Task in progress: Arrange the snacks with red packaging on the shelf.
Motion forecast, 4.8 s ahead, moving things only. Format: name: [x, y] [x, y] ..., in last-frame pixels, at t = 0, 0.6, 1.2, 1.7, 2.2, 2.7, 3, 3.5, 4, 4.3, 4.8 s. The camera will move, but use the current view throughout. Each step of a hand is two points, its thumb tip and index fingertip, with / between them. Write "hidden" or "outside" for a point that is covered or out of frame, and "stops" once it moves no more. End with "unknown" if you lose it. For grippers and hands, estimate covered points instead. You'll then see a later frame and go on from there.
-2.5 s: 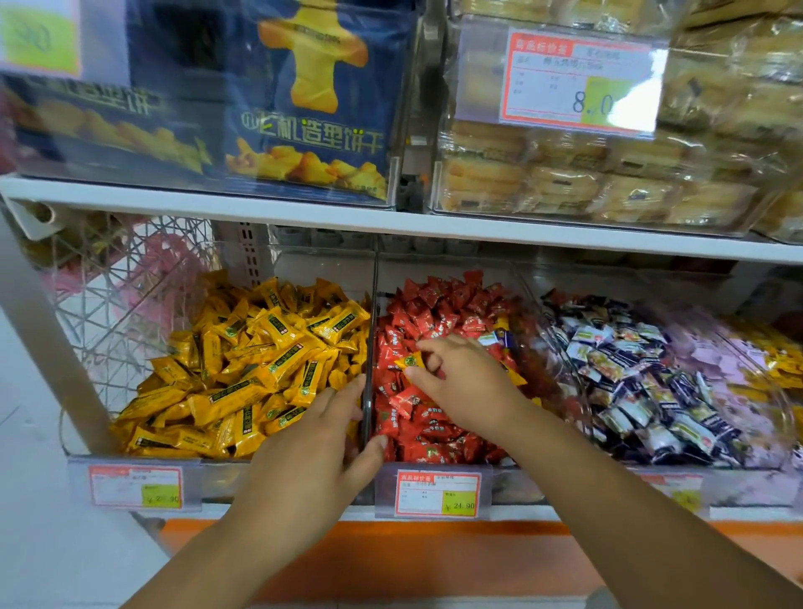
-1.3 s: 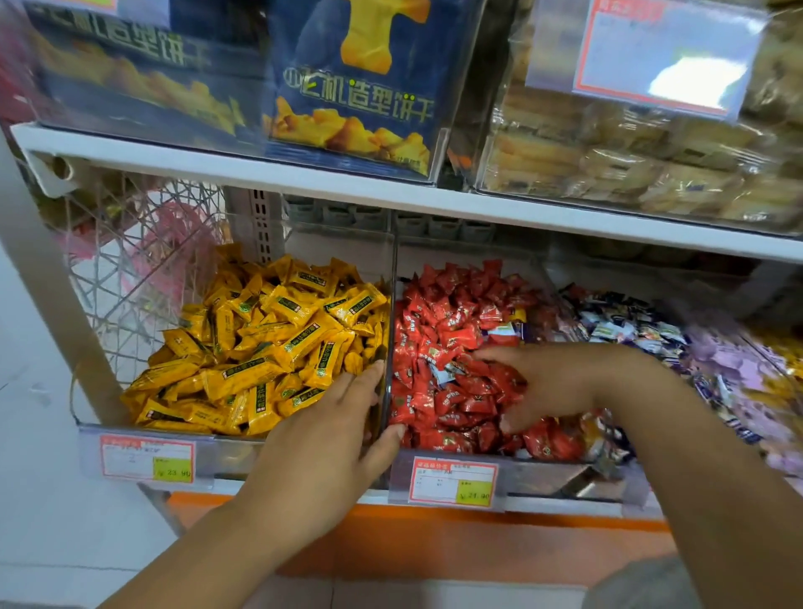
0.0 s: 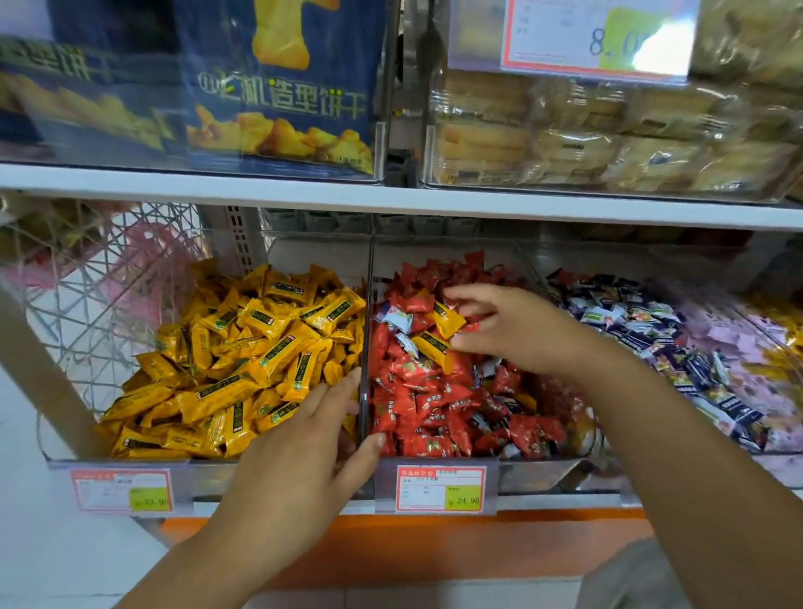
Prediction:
yellow wrapped snack bar: [433, 350] [429, 342] [449, 349] [446, 342] [378, 278] hidden hidden hidden hidden hidden hidden
yellow wrapped snack bar: [447, 319] [435, 316] [431, 325] hidden hidden hidden hidden hidden hidden hidden hidden
navy and white wrapped candy: [384, 311] [384, 311] hidden hidden hidden [403, 326] [415, 328] [448, 316] [459, 339] [455, 322] [447, 348]
navy and white wrapped candy: [399, 320] [399, 320] [399, 320] [399, 320] [399, 320] [399, 320] [399, 320] [399, 320] [399, 320] [399, 320] [421, 355]
navy and white wrapped candy: [408, 344] [408, 344] [408, 344] [408, 344] [408, 344] [408, 344] [416, 348] [429, 355] [442, 361] hidden hidden
right hand: [445, 337]/[438, 284] [421, 358]/[445, 353] [441, 330]/[461, 336] [457, 344]/[458, 332] [384, 294]/[390, 276] [405, 310]/[398, 308] [402, 350]/[398, 304] [436, 326]/[437, 315] [444, 345]/[429, 335] [433, 314]/[424, 323] [418, 350]/[415, 349]

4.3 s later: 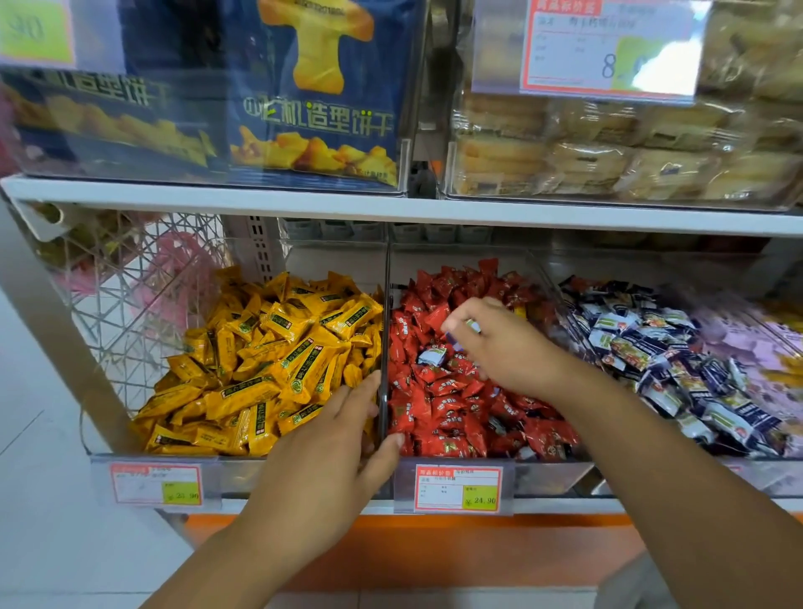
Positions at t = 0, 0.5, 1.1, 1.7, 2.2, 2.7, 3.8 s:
navy and white wrapped candy: [470, 328] [463, 353] hidden hidden hidden hidden hidden
navy and white wrapped candy: hidden hidden hidden [450, 379] [458, 369] [467, 359] hidden
handful of red wrapped candies: hidden hidden [465, 377] [453, 358] [464, 340] [454, 345] [454, 345]
right hand: [449, 319]/[440, 329] [434, 355]/[431, 353] [585, 303]/[595, 275] [430, 412]/[426, 351] [460, 358]/[455, 306] [467, 356]/[454, 320] [588, 348]/[583, 315]

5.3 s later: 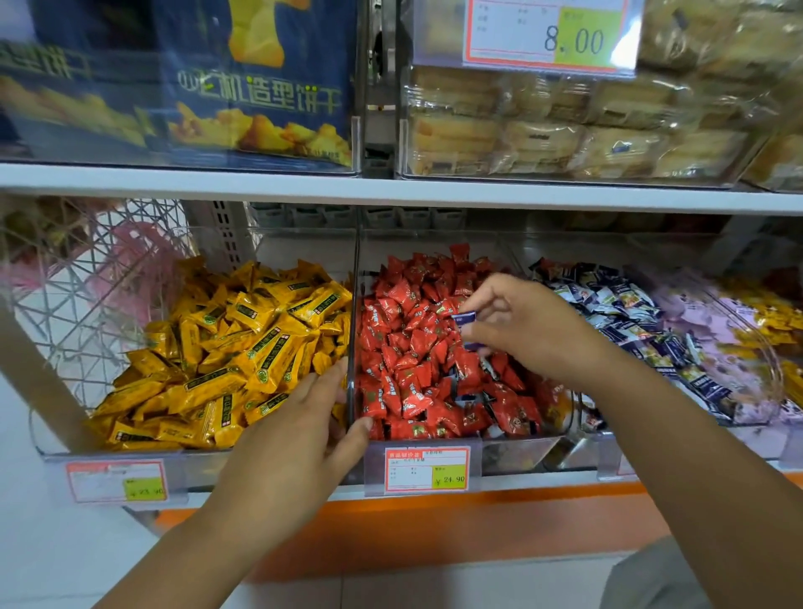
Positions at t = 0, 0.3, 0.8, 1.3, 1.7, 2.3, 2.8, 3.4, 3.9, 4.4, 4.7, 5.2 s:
navy and white wrapped candy: [464, 319] [461, 387] [460, 391] [470, 345] [437, 300] [448, 318] [442, 323] [436, 359] hidden hidden hidden hidden
small bunch of navy and white candies: hidden hidden hidden hidden [402, 342] [408, 344] [414, 324] [418, 357] hidden hidden hidden hidden
right hand: [457, 332]/[460, 320] [465, 402]/[434, 368] [467, 414]/[425, 381] [451, 370]/[443, 356] [412, 316]/[397, 289] [423, 313]/[404, 301] [414, 329]/[399, 316] [417, 371]/[394, 363] [591, 328]/[573, 291] [496, 369]/[474, 377] [476, 430]/[444, 409] [440, 440]/[430, 408]

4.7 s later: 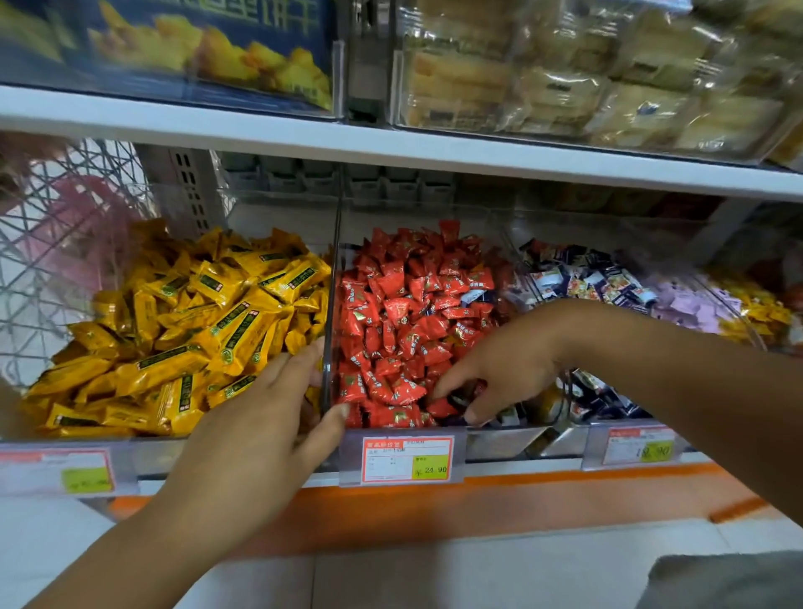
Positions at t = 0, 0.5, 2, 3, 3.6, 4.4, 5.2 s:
handful of navy and white candies: hidden hidden [412, 384] [416, 396] [403, 399] [467, 355] [398, 371]
right hand: [460, 418]/[426, 394] [422, 427]/[412, 392] [456, 324]/[431, 320] [437, 394]/[419, 367] [375, 417]/[367, 392] [432, 370]/[418, 373] [416, 354]/[400, 356]

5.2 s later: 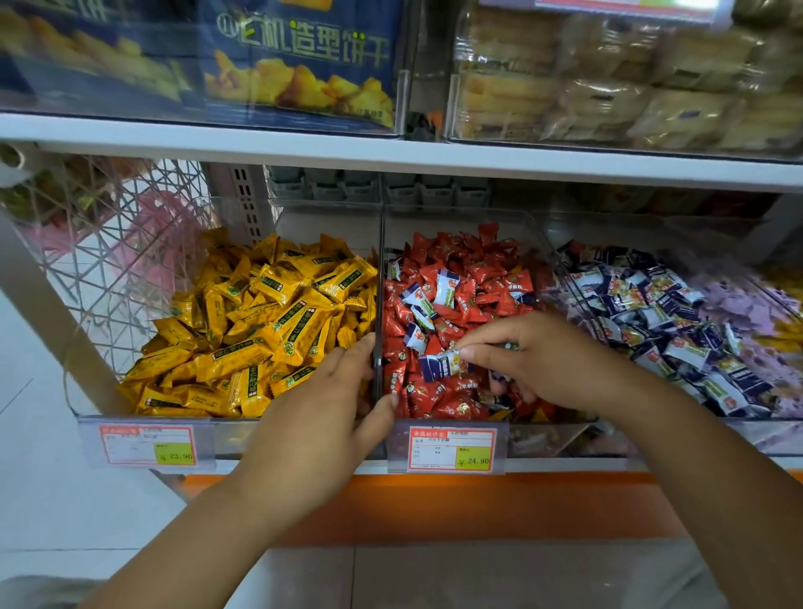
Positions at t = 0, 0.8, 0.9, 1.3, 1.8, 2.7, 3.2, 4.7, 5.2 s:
handful of navy and white candies: [444, 364] [443, 362] [445, 348] [447, 322] [436, 339] hidden hidden hidden hidden
navy and white wrapped candy: [419, 305] [419, 305] [419, 305] [419, 305] [419, 305] [419, 305] [419, 305] [511, 334] [500, 351]
navy and white wrapped candy: [447, 289] [447, 289] [447, 289] [447, 289] [447, 289] [447, 289] [447, 289] [513, 299] hidden
right hand: [460, 349]/[445, 351] [422, 377]/[405, 345] [428, 354]/[420, 345] [436, 312]/[420, 298] [409, 359]/[419, 311] [585, 296]/[598, 271] [598, 253]/[588, 265] [489, 349]/[488, 349] [488, 356]/[484, 349]

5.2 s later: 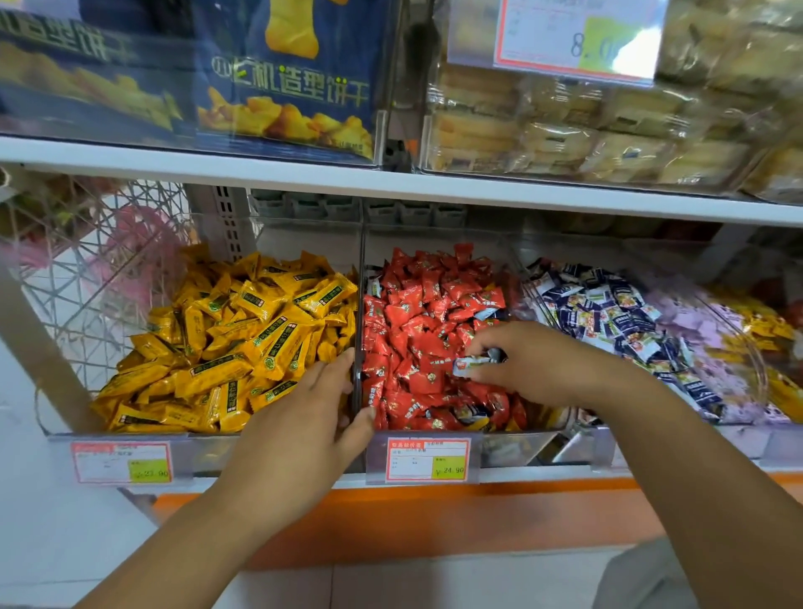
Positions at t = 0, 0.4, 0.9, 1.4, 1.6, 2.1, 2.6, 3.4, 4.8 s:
navy and white wrapped candy: [474, 364] [469, 405] [482, 356] hidden hidden hidden hidden hidden hidden
navy and white wrapped candy: [374, 285] [374, 285] [374, 285] [374, 285] [374, 285] [376, 291] [422, 279] [387, 289] hidden
handful of red wrapped candies: hidden hidden hidden [429, 351] [429, 351] [429, 351] [429, 351] [429, 351] [423, 319]
left hand: [376, 403]/[362, 335] [377, 405]/[362, 337] [378, 405]/[368, 336] [379, 406]/[369, 335] [378, 403]/[366, 330] [381, 396]/[357, 318] [380, 400]/[353, 319] [381, 392]/[357, 318] [377, 403]/[370, 336]
right hand: [463, 369]/[460, 363] [470, 418]/[449, 392] [470, 368]/[465, 370] [574, 327]/[582, 288] [558, 286]/[539, 244] [368, 297]/[365, 278] [426, 272]/[418, 262] [370, 293]/[372, 287] [426, 349]/[414, 278]

